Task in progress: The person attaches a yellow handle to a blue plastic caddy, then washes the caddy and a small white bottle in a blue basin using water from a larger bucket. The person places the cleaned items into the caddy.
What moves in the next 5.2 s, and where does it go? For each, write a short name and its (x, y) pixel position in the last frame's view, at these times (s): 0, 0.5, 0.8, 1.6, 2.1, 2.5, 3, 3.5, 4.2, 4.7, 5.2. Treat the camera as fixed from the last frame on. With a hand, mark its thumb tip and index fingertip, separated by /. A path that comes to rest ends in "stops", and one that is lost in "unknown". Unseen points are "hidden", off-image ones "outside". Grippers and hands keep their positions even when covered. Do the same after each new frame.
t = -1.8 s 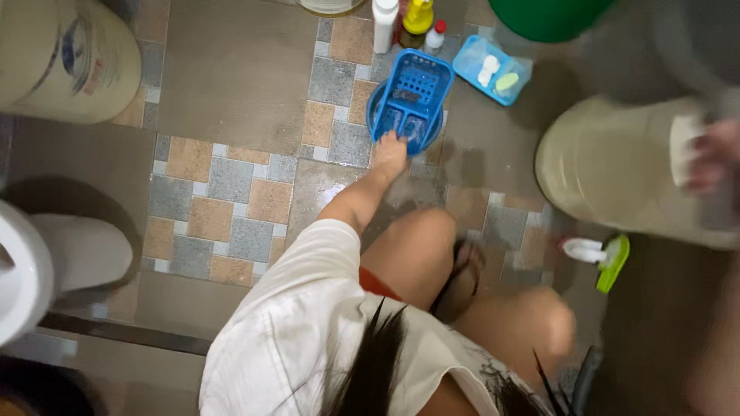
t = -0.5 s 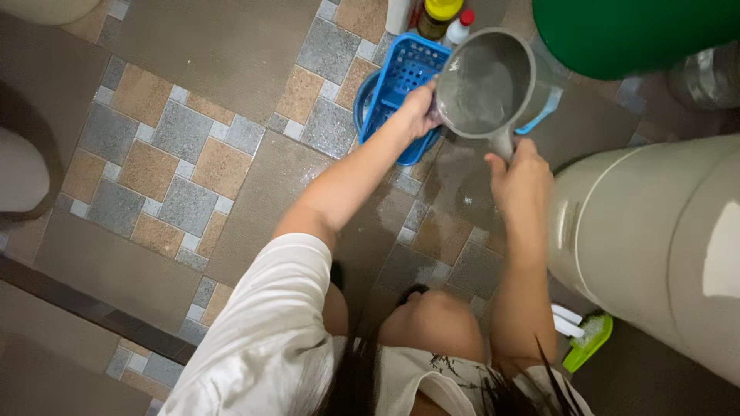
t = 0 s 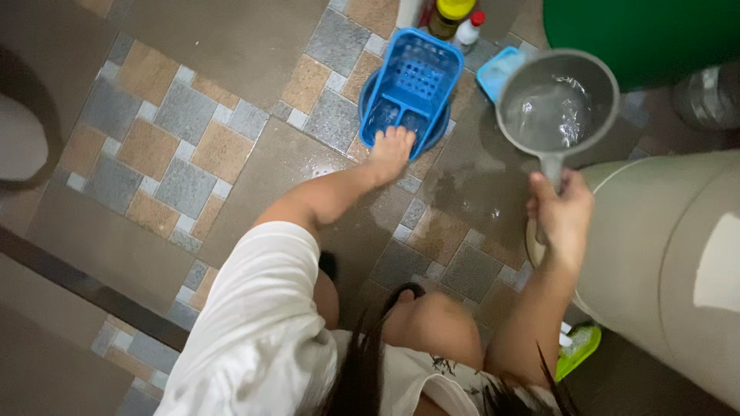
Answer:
blue plastic caddy: (412, 90) (414, 63) (401, 92) (410, 64) (411, 73) (393, 63) (391, 45) (385, 26) (396, 54) (356, 44) (274, 42)
gray water dipper: (557, 104) (547, 122) (525, 86) (496, 19) outside (513, 5) outside (455, 26) outside outside (476, 21)
left hand: (408, 164)/(408, 137) (407, 68)/(404, 62) (389, 62)/(393, 53) (414, 39)/(415, 35) (431, 30)/(423, 20) (358, 10)/(362, 18) (380, 19)/(375, 10) (416, 104)/(419, 102) (392, 119)/(402, 119) (368, 4)/(352, 6) (324, 80)/(318, 69)
right hand: (535, 174)/(544, 174) (528, 191)/(535, 190) (512, 165)/(532, 160) (495, 110)/(526, 98) (498, 95)/(527, 85) (505, 98)/(539, 83) (492, 90)/(518, 83) (466, 111)/(499, 95) (476, 65)/(505, 47) (485, 76)/(492, 74) (461, 100)/(467, 101)

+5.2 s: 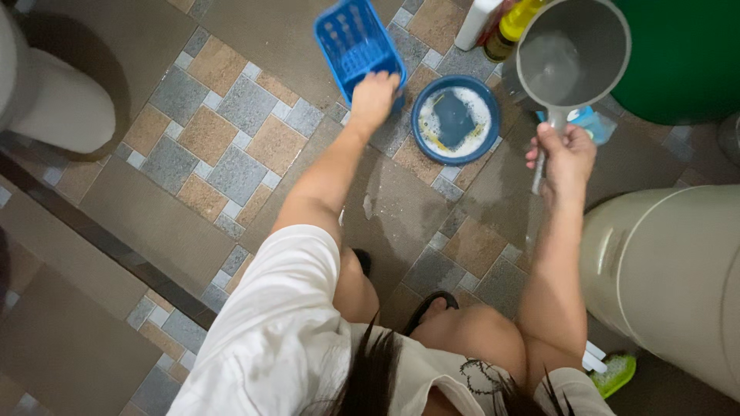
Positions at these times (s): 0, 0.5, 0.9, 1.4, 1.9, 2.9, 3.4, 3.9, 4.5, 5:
gray water dipper: (572, 52) (518, 68) (524, 70) (569, 80) (581, 104) (562, 45) (514, 42) (553, 35) (545, 33) (507, 28)
yellow caddy handle: hidden hidden hidden hidden (477, 138) (470, 144) (470, 126) (458, 138) (473, 109) (433, 90)
yellow caddy handle: hidden hidden hidden hidden (477, 142) (473, 149) (470, 130) (461, 142) (475, 117) (478, 119)
left hand: (400, 91)/(396, 81) (469, 83)/(475, 84) (467, 73)/(470, 92) (444, 146)/(445, 145) (472, 149)/(462, 147) (481, 106)/(486, 110) (480, 83)/(485, 91) (472, 90)/(474, 96) (475, 73)/(481, 77) (475, 70)/(482, 71)
right hand: (544, 125)/(548, 127) (496, 128)/(509, 136) (505, 127)/(505, 140) (547, 128)/(535, 138) (558, 145)/(539, 150) (528, 73)/(527, 71) (508, 62)/(504, 63) (527, 55)/(522, 54) (515, 62)/(500, 73) (492, 65)/(502, 58)

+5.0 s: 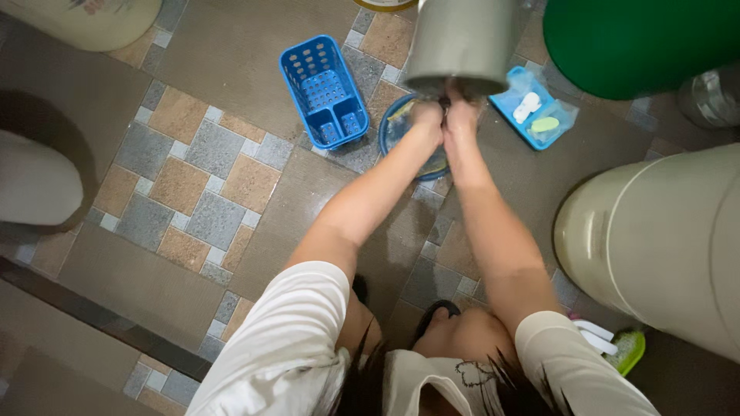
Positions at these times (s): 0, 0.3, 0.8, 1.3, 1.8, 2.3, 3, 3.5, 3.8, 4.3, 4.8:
gray water dipper: (460, 44) (487, 45) outside hidden hidden hidden hidden hidden hidden hidden hidden
yellow caddy handle: (401, 111) (443, 146) (452, 127) (462, 116) (452, 97) (455, 144) (410, 102) (471, 117) (463, 116) (431, 105) (449, 142)
yellow caddy handle: (449, 131) (451, 132) (454, 134) (467, 126) (454, 101) (458, 146) (414, 103) (473, 120) (465, 119) (434, 107) (451, 144)
small dark scrubbing pad: hidden hidden hidden hidden (438, 121) (399, 113) (418, 102) (431, 94) (438, 89) (522, 54) (423, 85)
left hand: (438, 87)/(445, 86) (440, 90)/(446, 84) (450, 92)/(461, 101) (455, 79)/(468, 85) (450, 83)/(459, 92) (401, 99)/(400, 86) (401, 142)/(405, 133) (430, 129)/(419, 139) (449, 99)/(443, 97) (528, 66)/(519, 42) (423, 90)/(428, 73)
right hand: (452, 80)/(461, 72) (462, 83)/(472, 74) (649, 35)/(611, 58) unknown

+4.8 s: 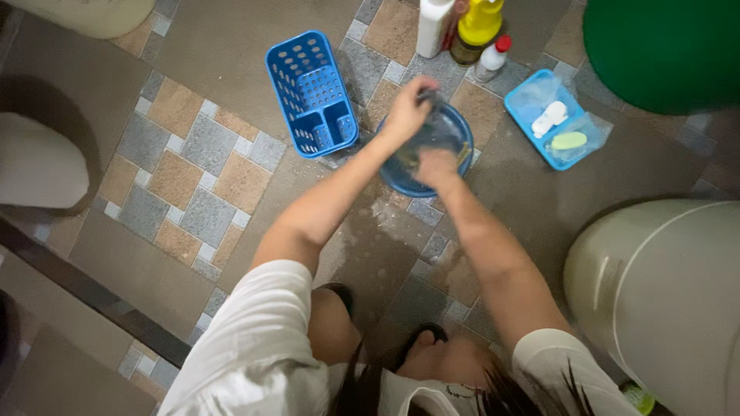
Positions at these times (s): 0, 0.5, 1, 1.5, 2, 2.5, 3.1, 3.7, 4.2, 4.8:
blue plastic caddy: (312, 95) (312, 95) (312, 95) (312, 95) (312, 95) (312, 95) (322, 119) (328, 104) (341, 90) (363, 137)
yellow caddy handle: (460, 156) (429, 121) (437, 106) (480, 83) (442, 136) (442, 144) (449, 142) (523, 125) (500, 134) (485, 117)
yellow caddy handle: (462, 158) (433, 123) (440, 109) (484, 85) (446, 140) (448, 147) (456, 145) (531, 127) (510, 135) (496, 121)
small dark scrubbing pad: (428, 97) (379, 126) (403, 140) (424, 152) (442, 163) (439, 175) hidden hidden hidden hidden
left hand: (429, 102)/(434, 84) (383, 133)/(379, 116) (417, 177)/(418, 154) (423, 169)/(428, 155) (446, 158)/(439, 156) (445, 166)/(448, 166) (324, 149)/(300, 141) (302, 158)/(299, 161) (310, 129)/(309, 125) (321, 169)/(321, 164)
right hand: (415, 168)/(424, 156) (421, 145)/(425, 138) (430, 126)/(435, 123) (479, 108)/(484, 113) (454, 145)/(457, 144) (445, 155)/(450, 150) (452, 165)/(456, 154) (510, 151)/(521, 140) (490, 158)/(490, 147) (473, 153)/(472, 139)

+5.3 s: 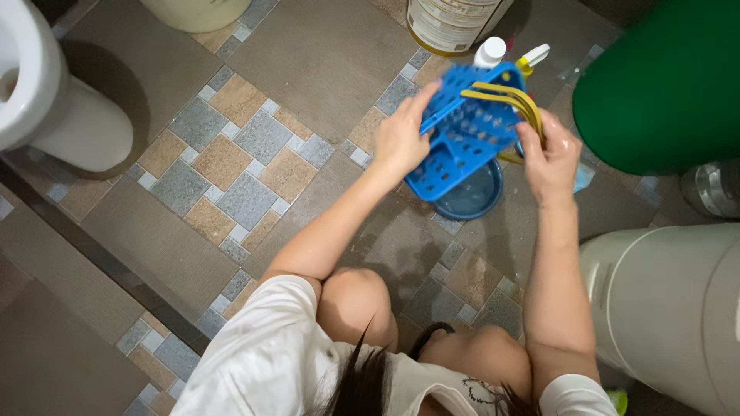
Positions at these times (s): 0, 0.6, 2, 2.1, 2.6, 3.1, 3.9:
blue plastic caddy: (465, 129) (465, 140) (466, 125) (455, 134) (469, 150) (480, 140) (481, 120)
yellow caddy handle: (527, 103) (499, 97) (483, 71) (485, 94) (523, 72) (540, 94) (536, 58)
yellow caddy handle: (534, 110) (585, 62) (616, 92) (667, 91) (584, 101) (562, 109) (517, 114)
left hand: (428, 133)/(437, 92) (428, 127)/(438, 89) (427, 129)/(432, 93) (422, 134)/(423, 94) (432, 146)/(447, 107) (436, 133)/(443, 96) (445, 122)/(448, 98)
right hand: (519, 125)/(525, 110) (570, 79)/(571, 77) (574, 115)/(596, 93) (597, 118)/(619, 107) (558, 119)/(566, 114) (559, 125)/(559, 109) (514, 132)/(518, 119)

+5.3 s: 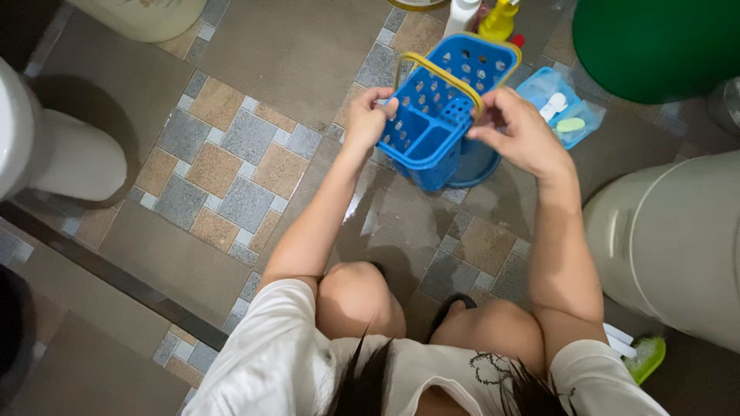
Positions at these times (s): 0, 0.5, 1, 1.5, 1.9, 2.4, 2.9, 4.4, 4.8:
blue plastic caddy: (444, 110) (447, 121) (447, 123) (446, 129) (433, 80) (389, 88) (369, 78) stops
yellow caddy handle: (509, 49) (518, 65) (521, 65) (521, 69) (500, 28) (430, 34) (387, 26) (409, 41) (409, 41)
yellow caddy handle: (443, 74) (459, 57) (443, 62) (438, 60) (385, 92) (352, 146) (349, 130) (323, 105) (323, 105)
small white bottle with red cap: (516, 43) (516, 43) (516, 43) (516, 43) (516, 43) (516, 43) (516, 43) (484, 60) (445, 116)
left hand: (397, 103)/(394, 93) (404, 108)/(403, 99) (404, 108)/(402, 98) (401, 110)/(401, 103) (346, 66)/(364, 79) (340, 111)/(334, 91) (341, 118)/(336, 99) (448, 101)/(438, 93) (431, 144)/(422, 137)
right hand: (473, 134)/(480, 113) (480, 120)/(478, 104) (466, 126)/(472, 120) (460, 144)/(459, 132) (433, 136)/(425, 129) (414, 152)/(399, 142) (470, 154)/(475, 142) (474, 125)/(472, 125) (449, 128)/(442, 126)

